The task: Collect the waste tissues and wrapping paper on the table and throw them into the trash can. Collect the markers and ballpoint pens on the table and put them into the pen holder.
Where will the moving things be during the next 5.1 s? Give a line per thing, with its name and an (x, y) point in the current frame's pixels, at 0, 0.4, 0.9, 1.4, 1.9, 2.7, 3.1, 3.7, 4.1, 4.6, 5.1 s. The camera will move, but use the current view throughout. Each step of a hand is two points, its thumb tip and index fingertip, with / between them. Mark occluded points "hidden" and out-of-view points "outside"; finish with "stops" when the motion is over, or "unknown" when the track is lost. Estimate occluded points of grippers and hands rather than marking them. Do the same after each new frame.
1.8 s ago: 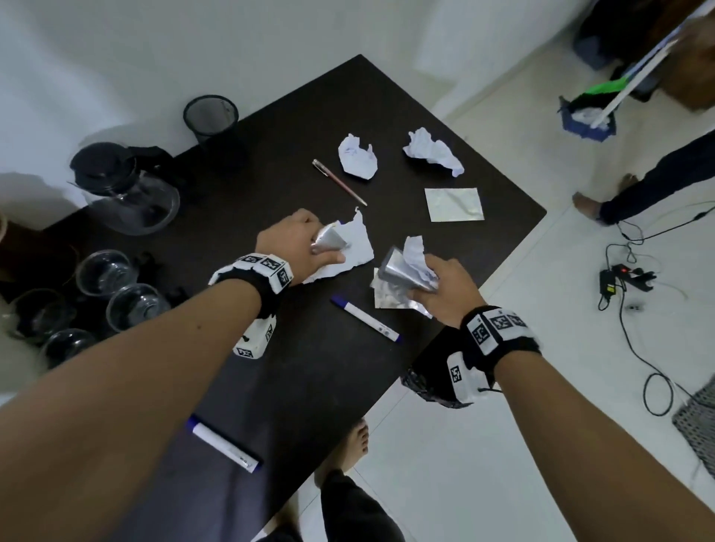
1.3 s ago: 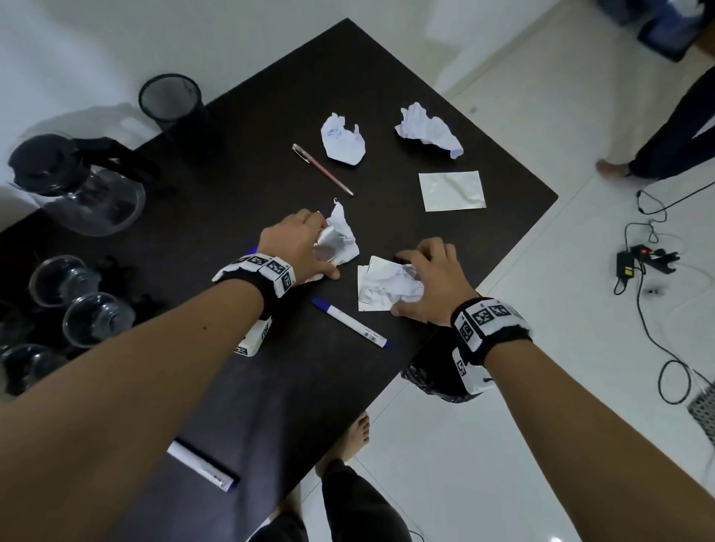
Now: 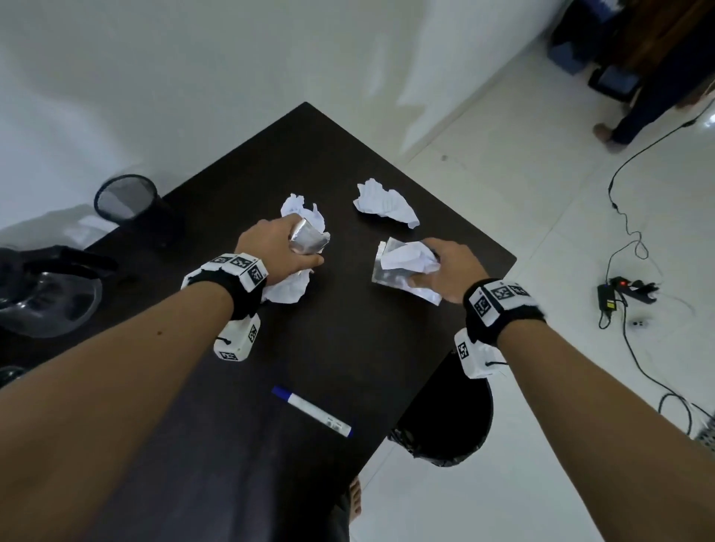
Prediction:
silver foil wrapper: (308, 237) (316, 217) (316, 216) (318, 220) (336, 206) (505, 353) (463, 376) (458, 387) hidden hidden hidden
crumpled white tissue: (287, 287) (292, 259) (294, 254) (293, 254) (312, 244) (497, 398) (468, 412) (475, 421) hidden hidden hidden
bunch of foil wrapper and tissue: (407, 264) (408, 263) (404, 264) (373, 203) (399, 215) (548, 394) (503, 403) hidden hidden hidden hidden
crumpled white tissue: (385, 203) (385, 203) (385, 203) (368, 218) (413, 244) (558, 433) (505, 434) hidden hidden hidden hidden
white marker with blue cap: (313, 411) (313, 411) (313, 411) (313, 411) (313, 411) (313, 411) (313, 411) (313, 411) (313, 411) (313, 411) (297, 398)
left hand: (325, 258)/(303, 243) (325, 242)/(311, 204) (326, 240)/(307, 218) (325, 240)/(307, 221) (347, 228)/(330, 205) (523, 373)/(494, 353) (482, 393)/(458, 375) (482, 409)/(460, 376) (482, 419)/(462, 392) (378, 530)/(359, 506) outside
right hand: (409, 281)/(414, 254) (410, 280)/(412, 241) (404, 279)/(412, 257) (375, 219)/(385, 193) (400, 228)/(409, 219) (544, 406)/(550, 396) (499, 407)/(510, 397) (492, 422)/(496, 405) (506, 430)/(507, 412) (441, 438)/(437, 416) (299, 424)/(299, 393)

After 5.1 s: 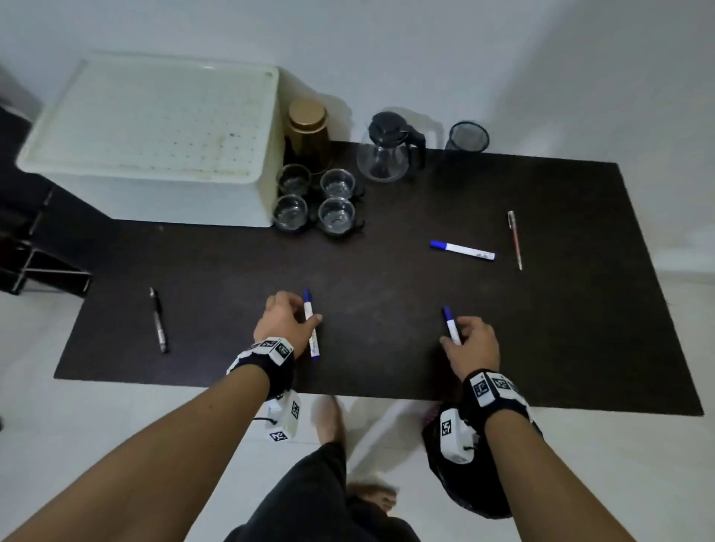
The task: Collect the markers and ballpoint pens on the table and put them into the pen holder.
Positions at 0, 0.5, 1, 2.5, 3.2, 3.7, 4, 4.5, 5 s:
white marker with blue cap: (451, 326) (438, 321) (498, 290) (462, 237) (266, 278) (283, 269) (331, 251) (465, 181) (522, 89)
white marker with blue cap: (311, 324) (317, 300) (407, 248) (397, 245) (120, 310) (158, 296) (227, 252) (411, 158) (479, 88)
white marker with blue cap: (464, 250) (464, 250) (464, 250) (398, 245) hidden hidden hidden hidden hidden
red ballpoint pen: (515, 239) (515, 239) (515, 239) (452, 234) hidden hidden hidden hidden (514, 83)
black ballpoint pen: (159, 320) (159, 320) (159, 320) (159, 320) (151, 306) (180, 292) (244, 246) (417, 159) (478, 97)
left hand: (320, 317)/(301, 307) (325, 301)/(311, 295) (405, 253)/(399, 253) (399, 252)/(387, 254) (162, 313)/(124, 317) (178, 304)/(163, 311) (238, 261)/(227, 265) (420, 174)/(416, 174) (484, 105)/(481, 99)
right hand: (442, 339)/(456, 324) (433, 327)/(440, 318) (493, 294)/(497, 285) (458, 249)/(456, 247) (260, 289)/(259, 287) (272, 275)/(276, 279) (319, 255)/(325, 265) (455, 181)/(452, 190) (505, 98)/(503, 91)

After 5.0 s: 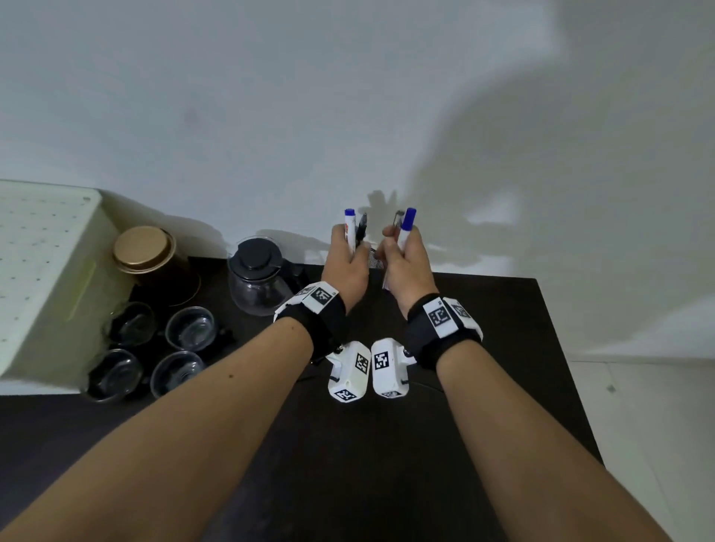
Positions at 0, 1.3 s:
white marker with blue cap: (406, 229) (384, 253)
white marker with blue cap: (351, 229) (352, 251)
right hand: (389, 237)/(383, 231) (376, 254)/(381, 232)

